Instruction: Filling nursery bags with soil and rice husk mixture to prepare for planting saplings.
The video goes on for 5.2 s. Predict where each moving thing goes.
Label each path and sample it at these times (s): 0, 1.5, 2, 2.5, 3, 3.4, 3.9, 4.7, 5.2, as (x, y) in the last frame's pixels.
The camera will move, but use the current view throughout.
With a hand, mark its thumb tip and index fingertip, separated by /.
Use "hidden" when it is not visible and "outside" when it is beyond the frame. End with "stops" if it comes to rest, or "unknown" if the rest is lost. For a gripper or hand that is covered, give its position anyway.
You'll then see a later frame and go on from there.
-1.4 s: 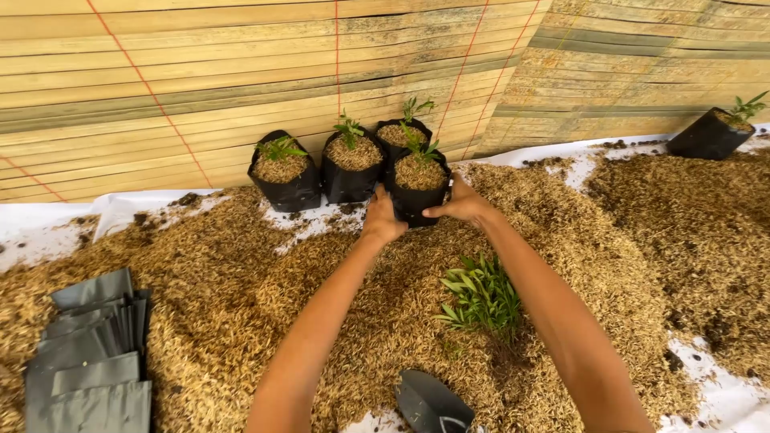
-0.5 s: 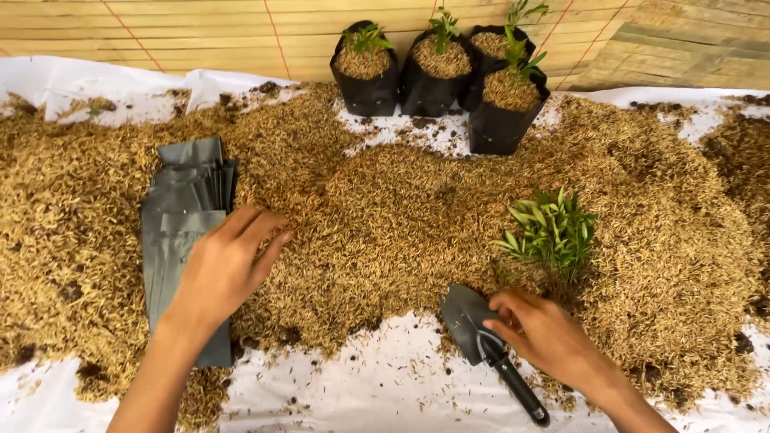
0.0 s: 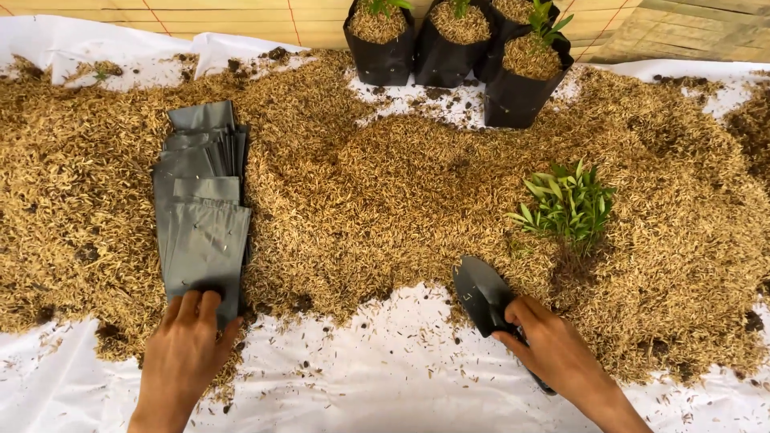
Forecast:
dark garden trowel: (499, 315) (490, 315) (478, 303) (490, 320) stops
black plastic nursery bag: (207, 259) (216, 276) (318, 228) (411, 173) (437, 138) (445, 218) (458, 290) (424, 265) (427, 248)
left hand: (236, 319)/(212, 305) (219, 284)/(187, 318) (311, 205)/(321, 234) (403, 167)/(379, 137) (422, 195)/(418, 188) (423, 220)/(426, 207) (443, 278)/(454, 268) (391, 229)/(395, 224) (404, 283)/(392, 245)
right hand: (501, 335)/(513, 326) (499, 341)/(509, 318) (487, 294)/(494, 274) (452, 197)/(455, 172) (469, 169)/(454, 154) (465, 259)/(451, 269) (492, 308)/(455, 309) (432, 255)/(426, 259) (439, 248)/(438, 254)

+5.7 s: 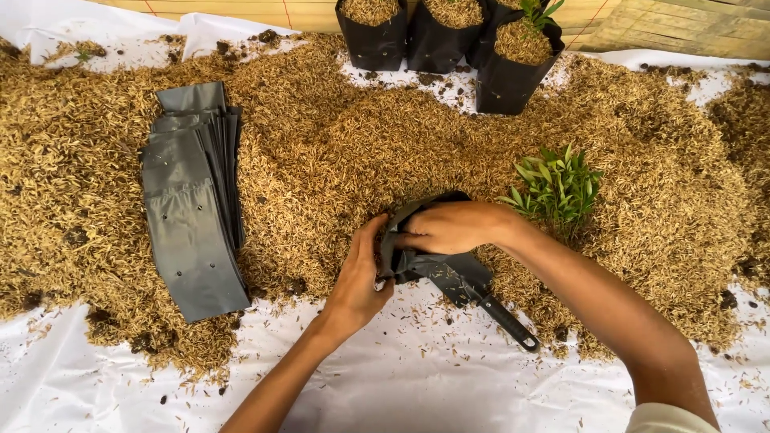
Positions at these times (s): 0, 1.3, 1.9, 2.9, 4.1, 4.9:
black plastic nursery bag: (411, 243) (412, 251) (409, 249) (415, 267) (415, 260) (424, 252)
left hand: (386, 284)/(384, 213) (378, 280)/(381, 277) (378, 284)/(383, 280) (382, 237)/(388, 232) (385, 325)/(362, 207) (389, 279)/(381, 225)
right hand: (398, 235)/(410, 244) (431, 265)/(421, 263) (423, 226)/(403, 211) (436, 224)/(414, 215) (448, 237)/(422, 216) (448, 228)/(432, 197)

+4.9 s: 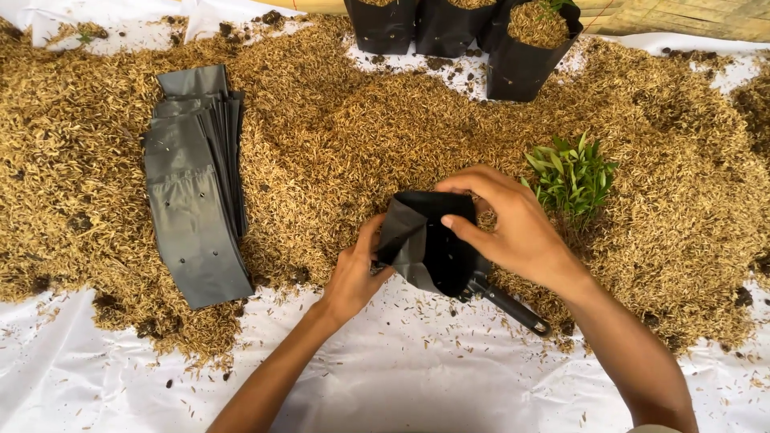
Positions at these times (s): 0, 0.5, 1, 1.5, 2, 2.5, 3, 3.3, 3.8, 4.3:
dark garden trowel: (488, 291) (488, 291) (488, 291) (488, 291) (492, 271) (548, 108) (483, 72) (467, 87) (493, 90) (499, 62)
black plastic nursery bag: (428, 243) (419, 262) (432, 248) (416, 241) (417, 248) (429, 232) stops
left hand: (392, 269)/(384, 214) (385, 273)/(385, 217) (399, 269)/(432, 246) (376, 264)/(392, 238) (372, 261)/(389, 256) (386, 262)/(387, 257) stops
right hand: (454, 219)/(437, 186) (426, 276)/(433, 284) (410, 266)/(428, 269) (510, 220)/(494, 209) (511, 292)/(516, 270) (590, 134)/(588, 105) (527, 104)/(514, 78) (490, 105)/(483, 94) (530, 110)/(520, 95) (539, 92)/(537, 59)

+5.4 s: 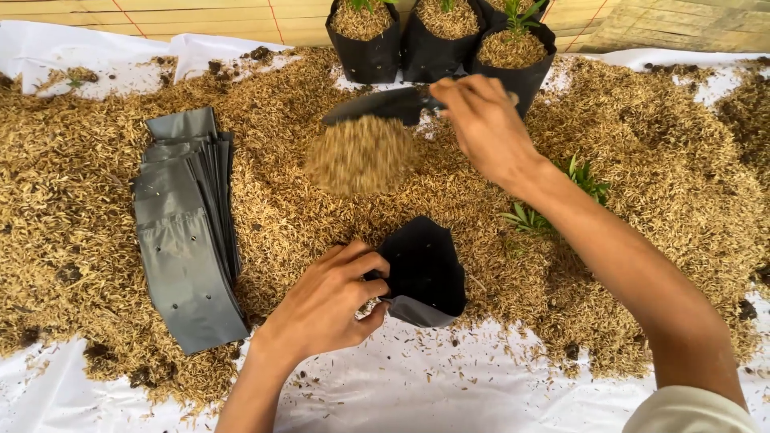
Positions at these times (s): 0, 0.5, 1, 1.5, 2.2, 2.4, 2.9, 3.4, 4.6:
dark garden trowel: (403, 106) (496, 124) (431, 131) (480, 129) (469, 237) (474, 234) (550, 106) (483, 131) (481, 191)
black plastic nursery bag: (421, 272) (425, 274) (425, 275) (427, 271) (432, 286) (429, 284) (420, 287) (406, 276) (416, 289)
left hand: (379, 305)/(379, 298) (381, 306)/(384, 296) (384, 301)/(389, 297) (386, 298)/(401, 288) (386, 310)/(393, 306) (383, 317)/(388, 313) (391, 291)/(395, 287) (380, 280)/(372, 222) (379, 253)/(382, 249)
right hand: (453, 104)/(433, 85) (546, 133)/(532, 120) (451, 140)/(445, 130) (508, 135)/(500, 123) (523, 217)/(494, 192) (539, 197)/(488, 179) (579, 91)/(586, 81) (499, 129)/(500, 122) (505, 188)/(491, 178)

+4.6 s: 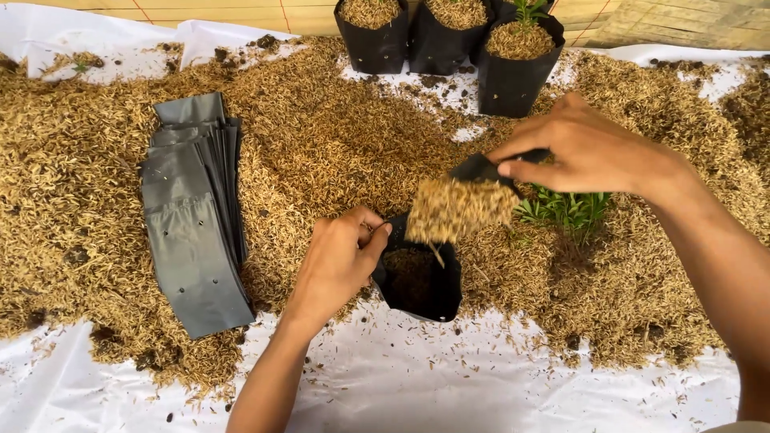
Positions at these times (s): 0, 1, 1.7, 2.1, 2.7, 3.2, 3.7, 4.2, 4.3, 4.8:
dark garden trowel: (484, 176) (504, 261) (486, 297) (472, 284) (455, 302) (464, 304) (566, 169) (484, 104) (483, 108) (431, 112)
black plastic nursery bag: (417, 272) (427, 273) (428, 281) (436, 291) (422, 285) (420, 278) (429, 279) stops
left hand: (381, 236)/(384, 233) (389, 250)/(396, 245) (390, 253)/(395, 241) (397, 264)/(408, 244) (393, 308)/(380, 318) (386, 297)/(383, 299) (386, 267)/(378, 273) (378, 272)/(368, 273) stops
right hand: (507, 173)/(493, 164) (502, 270)/(523, 261) (469, 296)/(467, 296) (468, 287)/(465, 288) (441, 301)/(436, 289) (457, 310)/(449, 295) (552, 184)/(521, 151) (504, 127)/(501, 118) (498, 126)/(503, 118) (449, 118)/(447, 122)

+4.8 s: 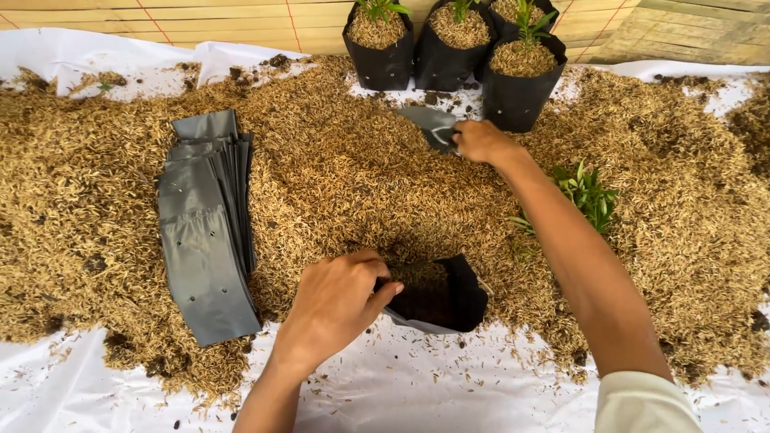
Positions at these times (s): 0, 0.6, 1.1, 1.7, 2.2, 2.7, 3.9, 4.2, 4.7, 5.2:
dark garden trowel: (440, 129) (431, 133) (466, 124) (487, 233) (491, 264) (541, 213) (489, 288) (483, 298) (461, 305) (479, 286)
left hand: (387, 287)/(376, 284) (382, 284)/(386, 275) (377, 282)/(389, 274) (381, 282)/(388, 252) (388, 287)/(390, 247) (392, 281)/(392, 256) (396, 283)/(400, 259) (393, 277)/(399, 253) stops
right hand: (458, 134)/(456, 138) (437, 138)/(444, 134) (488, 120)/(497, 141) (515, 223)/(514, 225) (503, 249)/(543, 227) (518, 233)/(518, 207) (473, 282)/(472, 282) (472, 300)/(479, 304) (446, 306)/(449, 308) (466, 292)/(471, 292)

